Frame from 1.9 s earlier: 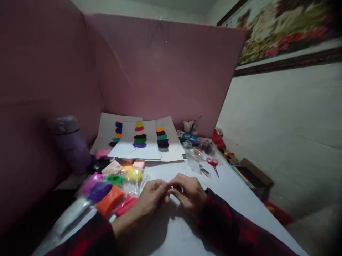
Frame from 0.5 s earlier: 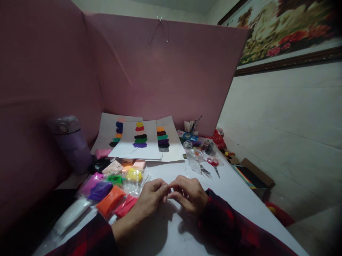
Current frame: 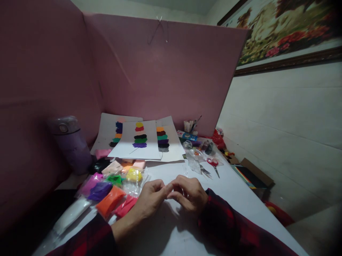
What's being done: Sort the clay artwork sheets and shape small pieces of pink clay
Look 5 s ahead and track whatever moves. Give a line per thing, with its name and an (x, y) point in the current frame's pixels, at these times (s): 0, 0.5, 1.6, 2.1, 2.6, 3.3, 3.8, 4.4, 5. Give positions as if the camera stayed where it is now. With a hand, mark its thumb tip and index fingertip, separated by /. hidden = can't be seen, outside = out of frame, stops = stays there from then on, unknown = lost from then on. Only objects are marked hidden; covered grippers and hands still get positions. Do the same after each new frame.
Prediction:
tiny piece of pink clay: (172, 188) (171, 189) (166, 185) (166, 183) (166, 183) (168, 183) (170, 186) (166, 182) (167, 184)
left hand: (173, 183)/(162, 195) (175, 192)/(166, 191) (167, 177)/(165, 192) (169, 178)/(165, 186) (166, 177)/(161, 192) (170, 181)/(167, 187) (171, 182)/(164, 191) (167, 178)/(161, 193) (169, 179)/(167, 187)

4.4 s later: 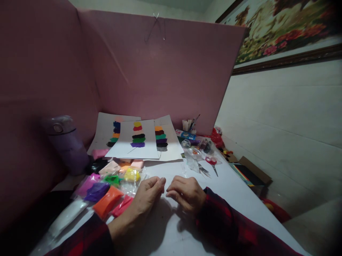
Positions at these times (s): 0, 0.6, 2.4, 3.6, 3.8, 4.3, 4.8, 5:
small clear plastic piece: hidden hidden (185, 179) (180, 172) (175, 172) (168, 180) (167, 183) (167, 184)
left hand: (165, 178)/(158, 193) (166, 178)/(165, 187) (170, 186)/(165, 188) (167, 180)/(166, 189) (168, 185)/(163, 183) (162, 177)/(159, 175) (163, 177)/(164, 178) (164, 178)/(164, 180)
right hand: (169, 194)/(168, 195) (168, 194)/(169, 195) (206, 175)/(210, 171) (187, 176)/(187, 180) (182, 179)/(182, 181) (176, 188)/(178, 188) stops

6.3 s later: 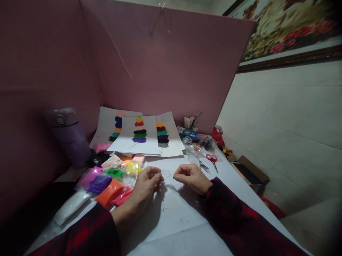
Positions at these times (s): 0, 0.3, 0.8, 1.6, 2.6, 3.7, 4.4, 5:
left hand: (165, 174)/(160, 173) (160, 171)/(155, 170) (164, 172)/(161, 172) (164, 173)/(163, 174) (164, 174)/(165, 174) stops

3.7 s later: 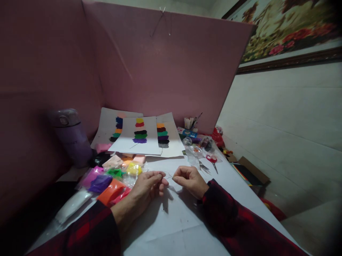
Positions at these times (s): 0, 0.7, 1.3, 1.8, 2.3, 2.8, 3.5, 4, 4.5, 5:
tiny piece of pink clay: (164, 176) (164, 176) (164, 176) (164, 172) (162, 172) (160, 169) (162, 171) (161, 175) stops
small clear plastic piece: (169, 176) (168, 176) (168, 176) (168, 175) (167, 175) (169, 169) (169, 166) (175, 168) (180, 167) (178, 165)
left hand: (164, 175)/(165, 175) (164, 176)/(165, 175) (165, 176)/(166, 176) (166, 171)/(164, 173) (165, 170)/(162, 174) (161, 166)/(157, 168) (163, 172)/(164, 170) (163, 176)/(165, 175) (163, 178)/(166, 179) (165, 176)/(168, 172)
right hand: (174, 179)/(177, 181) (174, 179)/(177, 181) (174, 179)/(176, 182) (173, 178)/(177, 181) (173, 177)/(176, 181) (176, 173)/(180, 176) (175, 172)/(176, 175) (178, 171)/(173, 169) (178, 175)/(173, 157) (180, 166)/(176, 164)

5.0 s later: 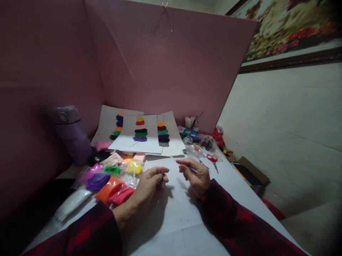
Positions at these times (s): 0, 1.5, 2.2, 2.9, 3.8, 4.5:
tiny piece of pink clay: (163, 174) (170, 177) (169, 177) (169, 178) (164, 174) (163, 171)
small clear plastic piece: (178, 164) (176, 162) (177, 163) (176, 164) (175, 170) (175, 171)
left hand: (166, 174)/(168, 171) (173, 174)/(166, 180) (172, 175)/(166, 181) (172, 179)/(168, 175) (167, 170)/(166, 179) (167, 167)/(162, 184)
right hand: (181, 165)/(177, 163) (181, 164)/(178, 165) (180, 165)/(178, 163) (183, 163)/(179, 166) (183, 165)/(179, 172) (182, 165)/(179, 173)

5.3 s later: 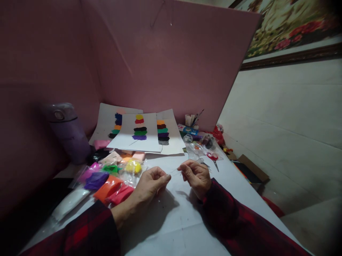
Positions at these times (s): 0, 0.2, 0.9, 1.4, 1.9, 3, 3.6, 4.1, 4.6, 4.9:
tiny piece of pink clay: (170, 176) (169, 175) (167, 175) (165, 174) (164, 171) (168, 174) (169, 177) (170, 179) (170, 179) (168, 174)
left hand: (172, 174)/(164, 180) (172, 173)/(163, 180) (170, 175)/(168, 176) (169, 170)/(166, 179) (166, 168)/(165, 180) (170, 173)/(170, 174) (171, 174)/(170, 179) (171, 176)/(171, 181) (172, 175)/(171, 181) (168, 169)/(170, 175)
right hand: (182, 164)/(179, 172) (182, 165)/(179, 172) (181, 165)/(179, 173) (181, 166)/(178, 173) (181, 166)/(178, 173) (179, 167)/(176, 174) (177, 167)/(175, 175) (175, 168)/(174, 177) (176, 168)/(174, 177) (180, 164)/(177, 172)

